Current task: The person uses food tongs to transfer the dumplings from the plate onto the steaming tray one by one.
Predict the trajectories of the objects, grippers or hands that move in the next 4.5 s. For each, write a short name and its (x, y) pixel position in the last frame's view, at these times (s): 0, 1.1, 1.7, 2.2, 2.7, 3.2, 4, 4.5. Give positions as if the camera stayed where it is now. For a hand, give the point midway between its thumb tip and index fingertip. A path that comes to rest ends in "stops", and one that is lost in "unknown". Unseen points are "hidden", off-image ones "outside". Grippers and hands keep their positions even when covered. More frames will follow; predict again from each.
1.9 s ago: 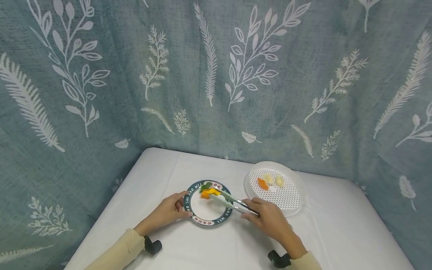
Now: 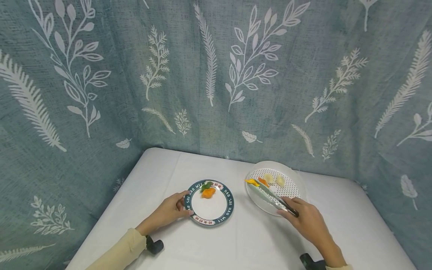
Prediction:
metal food tongs with green tips: (273, 198) (280, 201) (280, 200) (273, 196) (259, 200) (246, 202) (236, 199) (231, 201)
yellow dumpling: (252, 182) (262, 186) (259, 189) stops
right hand: (282, 202) (289, 204) (290, 203) (281, 198) (269, 202) (258, 204) (246, 200) (243, 201)

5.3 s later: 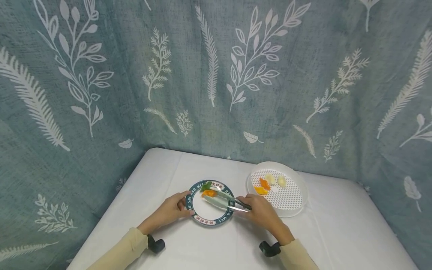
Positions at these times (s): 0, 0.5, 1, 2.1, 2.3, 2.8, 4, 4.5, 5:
metal food tongs with green tips: (227, 201) (228, 202) (225, 203) (238, 200) (242, 200) (255, 199) (284, 201) (289, 202) (291, 201)
orange dumpling: (209, 193) (209, 193) (209, 193) (222, 188) (226, 188) (238, 185) (268, 184) (273, 185) (276, 186)
right hand: (240, 204) (240, 205) (238, 205) (249, 204) (254, 204) (264, 202) (292, 205) (297, 206) (300, 206)

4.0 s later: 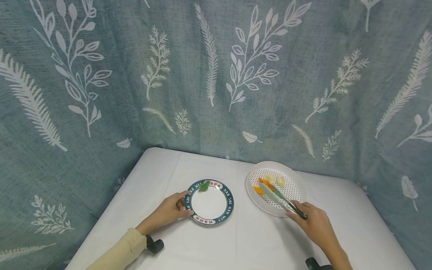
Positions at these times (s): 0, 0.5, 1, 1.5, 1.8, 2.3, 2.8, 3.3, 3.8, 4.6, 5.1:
metal food tongs with green tips: (283, 200) (288, 201) (290, 201) (293, 200) (291, 199) (291, 199) (286, 195) (272, 194) (257, 195) (232, 198) (223, 199)
orange dumpling: (267, 184) (272, 185) (275, 185) (278, 185) (276, 186) stops
right hand: (291, 204) (296, 205) (299, 205) (301, 205) (299, 206) (300, 204) (293, 200) (281, 198) (266, 197) (244, 201) (235, 200)

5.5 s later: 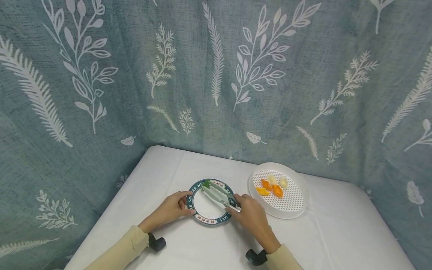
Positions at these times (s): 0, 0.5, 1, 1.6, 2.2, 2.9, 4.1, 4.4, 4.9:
metal food tongs with green tips: (223, 197) (219, 198) (222, 196) (222, 191) (223, 191) (221, 195) (230, 195) (239, 196) (256, 197)
green dumpling: (206, 184) (203, 185) (204, 189) (203, 188) (203, 189) (203, 189) (213, 185) (220, 184) (236, 183)
right hand: (234, 200) (230, 202) (233, 201) (236, 193) (237, 192) (233, 196) (241, 199) (248, 199) (265, 200)

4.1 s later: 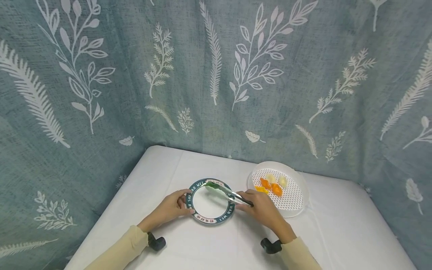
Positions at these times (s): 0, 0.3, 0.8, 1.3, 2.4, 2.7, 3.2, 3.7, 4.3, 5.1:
metal food tongs with green tips: (229, 194) (238, 195) (255, 196) (275, 200) (302, 210) (301, 208) (299, 206) (301, 202) (288, 202) (263, 211)
green dumpling: (212, 184) (219, 184) (235, 182) (255, 184) (284, 194) (282, 193) (279, 195) stops
right hand: (240, 198) (248, 198) (264, 199) (284, 203) (311, 214) (309, 212) (310, 210) (307, 205) (295, 206) (272, 214)

